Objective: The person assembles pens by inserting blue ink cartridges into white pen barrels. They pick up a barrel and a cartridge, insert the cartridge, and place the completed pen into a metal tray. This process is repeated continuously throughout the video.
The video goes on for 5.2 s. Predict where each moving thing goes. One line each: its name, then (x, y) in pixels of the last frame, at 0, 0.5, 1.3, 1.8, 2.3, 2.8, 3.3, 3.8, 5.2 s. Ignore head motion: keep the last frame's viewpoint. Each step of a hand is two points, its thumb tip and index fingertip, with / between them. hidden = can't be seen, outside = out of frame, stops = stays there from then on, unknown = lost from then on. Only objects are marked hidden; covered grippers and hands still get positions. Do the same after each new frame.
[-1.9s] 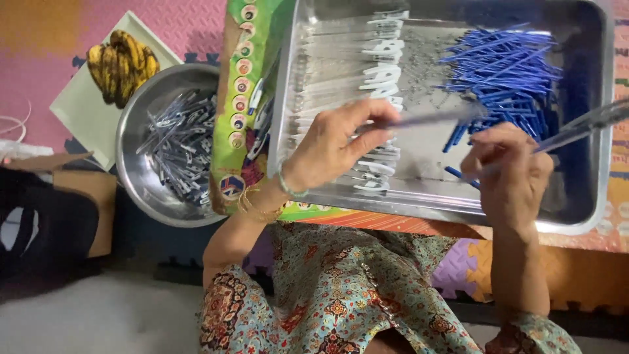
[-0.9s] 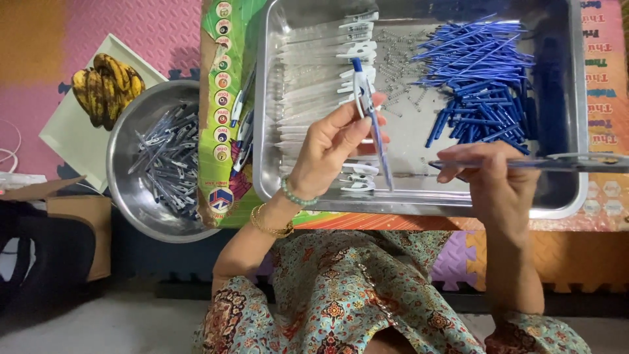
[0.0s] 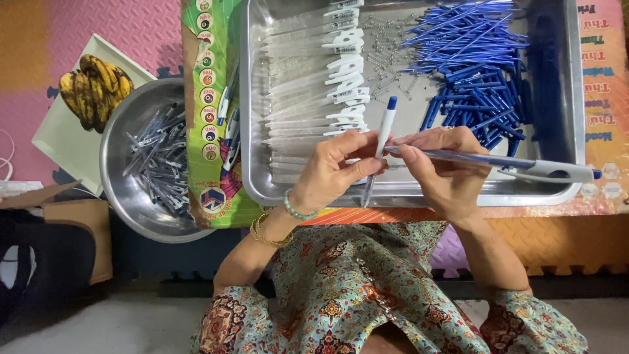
blue and white click pen: (496, 161) (490, 162) (470, 132) (574, 45) (489, 67) (482, 85) (477, 95) (509, 54) (506, 114)
clear pen barrel with white clip: (379, 150) (377, 156) (381, 173) (371, 180) (399, 118) (340, 81) (316, 90) hidden hidden
thin blue ink cartridge: hidden hidden hidden hidden hidden (437, 91) (436, 89) (435, 71) hidden
dark blue pen plunger: hidden hidden (423, 128) (512, 100) hidden hidden hidden hidden hidden
left hand: (382, 163)/(388, 133) (382, 166)/(387, 143) (384, 180)/(397, 160) (376, 183)/(389, 169) (445, 136)/(422, 108) (356, 84)/(362, 75) (311, 85)/(319, 75) (381, 91)/(365, 103) (317, 105)/(324, 96)
right hand: (397, 147)/(414, 143) (395, 147)/(406, 150) (422, 131)/(404, 124) (530, 84)/(514, 101) (454, 111)/(426, 109) (482, 94)/(476, 87) (486, 78)/(466, 76) (507, 55)/(500, 41) (480, 86)/(483, 46)

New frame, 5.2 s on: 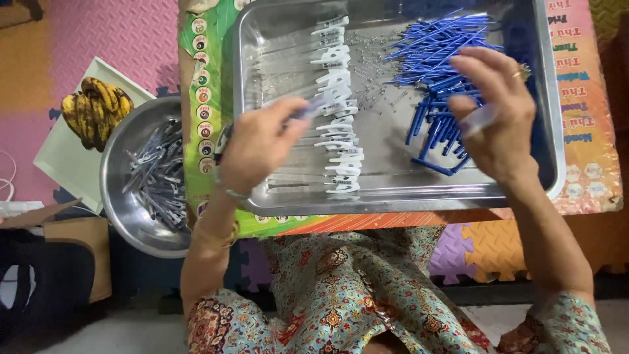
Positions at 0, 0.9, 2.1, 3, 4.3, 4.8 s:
blue and white click pen: (479, 120) (519, 137) (442, 176) (442, 104) (464, 163) (460, 171)
clear pen barrel with white clip: (298, 114) (361, 123) (354, 143) (370, 173) (367, 159) (364, 159)
left hand: (305, 117)/(312, 108) (364, 131)/(375, 103) (357, 151)/(360, 127) (374, 175)/(390, 159) (374, 169)/(379, 142) (371, 168)/(375, 139)
right hand: (453, 95)/(454, 59) (420, 121)/(416, 149) (366, 148)/(374, 148) (400, 120)/(392, 127) (373, 157)/(391, 153) (371, 155)/(388, 154)

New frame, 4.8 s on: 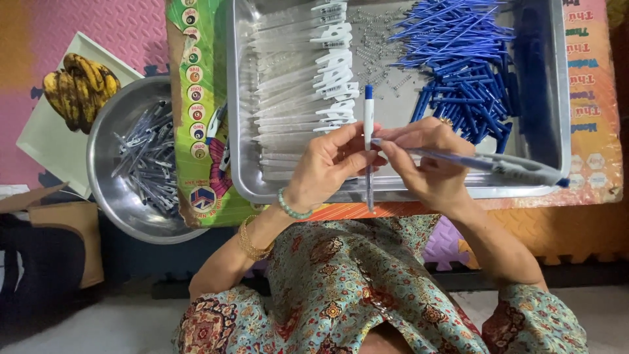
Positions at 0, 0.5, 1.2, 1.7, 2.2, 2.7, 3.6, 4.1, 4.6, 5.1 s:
blue and white click pen: (472, 162) (548, 151) (585, 45) (591, 44) (557, 69) (558, 76) (560, 80) (559, 79) (596, 78) (410, 150)
clear pen barrel with white clip: (369, 148) (372, 150) (355, 166) (366, 125) (367, 62) (325, 52) hidden hidden hidden hidden
clear pen barrel with white clip: hidden hidden hidden hidden hidden hidden hidden hidden (221, 111) (357, 144)
thin blue ink cartridge: hidden hidden (441, 117) (432, 109) (434, 59) (414, 72) hidden hidden hidden hidden
left hand: (376, 157)/(381, 126) (373, 164)/(387, 135) (362, 171)/(376, 150) (389, 141)/(393, 104) (388, 67)/(384, 70) (349, 35)/(345, 46) (258, 46)/(269, 32) (214, 127)/(215, 113) (219, 117)/(213, 109) (351, 144)/(333, 110)
right hand: (377, 143)/(396, 143) (463, 123)/(444, 127) (542, 56)/(523, 83) (548, 48)/(519, 72) (531, 86)/(515, 96) (533, 93)/(513, 94) (529, 96)/(511, 99) (528, 97)/(509, 99) (554, 92)/(514, 106) (406, 176)/(387, 178)

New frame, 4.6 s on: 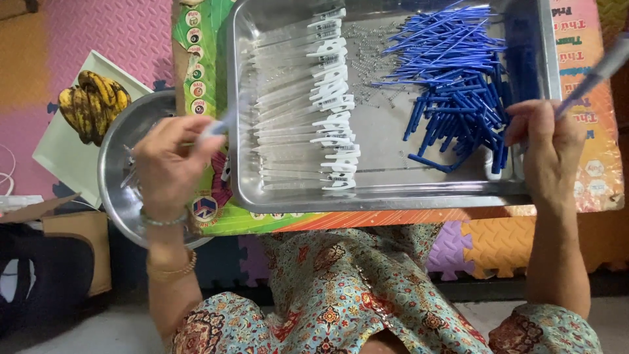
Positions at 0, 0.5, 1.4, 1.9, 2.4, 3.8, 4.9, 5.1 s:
blue and white click pen: (585, 87) (404, 158) (487, 159) (484, 166) (448, 218) (446, 55) (449, 64) (449, 63)
clear pen barrel with white clip: (222, 124) (351, 154) (373, 165) (375, 166) (373, 171) (368, 100) hidden hidden
left hand: (220, 130)/(215, 122) (346, 154)/(327, 121) (384, 177)/(388, 146) (389, 180)/(388, 145) (383, 176)/(383, 149) (407, 122)/(385, 101) (366, 126)/(365, 98) (375, 104)/(367, 108)
right hand: (545, 101)/(507, 114) (400, 184)/(383, 186) (392, 159)/(408, 151) (389, 159)/(405, 158) (388, 181)/(387, 185) (422, 89)/(395, 93) (432, 88)/(433, 95) (447, 82)/(446, 87)

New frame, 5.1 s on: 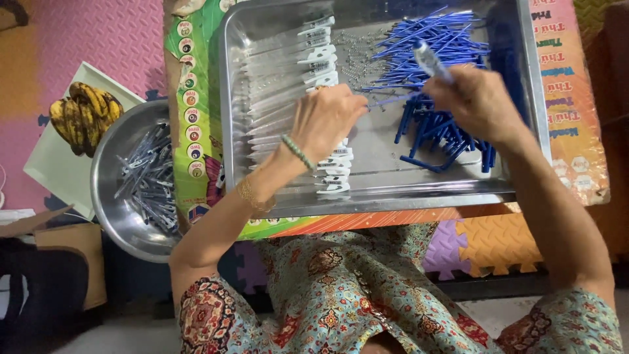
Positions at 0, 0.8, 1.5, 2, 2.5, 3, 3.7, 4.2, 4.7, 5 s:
blue and white click pen: (435, 67) (484, 33) (479, 41) (521, 34) (451, 134) (448, 143) (412, 221) (472, 122) (515, 52) (490, 66)
clear pen barrel with white clip: hidden hidden hidden (180, 140) (340, 159) (355, 165) (361, 165) (369, 188) (371, 202) (347, 173)
dark blue pen plunger: hidden hidden hidden hidden hidden hidden hidden (403, 141) (449, 100) hidden
left hand: (365, 109)/(357, 112) (204, 154)/(197, 128) (234, 153)/(222, 128) (200, 158)/(182, 135) (341, 167)/(349, 145) (363, 177)/(365, 143) (372, 174)/(370, 139) (374, 199)/(389, 170) (377, 208)/(391, 174) (354, 177)/(365, 153)
right hand: (434, 85)/(434, 90) (488, 40)/(486, 33) (482, 47)/(483, 41) (489, 52)/(469, 63) (381, 152)/(386, 147) (369, 155)/(384, 149) (371, 175)/(370, 177) (404, 137)/(390, 137) (480, 58)/(467, 82) (474, 97)/(476, 114)

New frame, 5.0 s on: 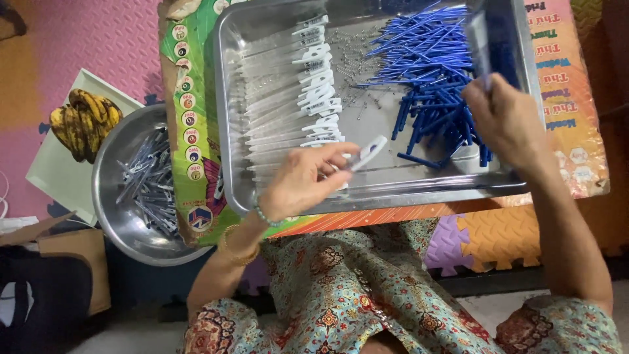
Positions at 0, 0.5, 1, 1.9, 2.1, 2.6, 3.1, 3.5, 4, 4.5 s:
blue and white click pen: (484, 59) (415, 47) (448, 41) (445, 56) (472, 39) (520, 57) (514, 74) (522, 76) (410, 109) (379, 156)
clear pen barrel with white clip: (344, 170) (346, 92) (291, 68) hidden hidden hidden hidden hidden hidden hidden
clear pen barrel with white clip: hidden hidden hidden hidden hidden hidden hidden (169, 157) (318, 163) (354, 186)
thin blue ink cartridge: hidden hidden (393, 78) (388, 86) (404, 83) hidden hidden hidden hidden hidden
left hand: (350, 174)/(361, 149) (379, 95)/(372, 103) (312, 71)/(316, 76) (357, 102)/(355, 81) (364, 86)/(363, 83) (198, 103)/(193, 80) (217, 153)/(212, 134) (171, 158)/(163, 137) (327, 168)/(314, 167) (363, 198)/(363, 173)
right hand: (469, 90)/(471, 107) (401, 82)/(383, 91) (423, 77)/(423, 91) (441, 63)/(450, 62) (468, 53)/(480, 59) (502, 63)/(498, 62) (497, 79)/(492, 82) (499, 83)/(490, 85) (378, 147)/(362, 123) (379, 166)/(373, 159)

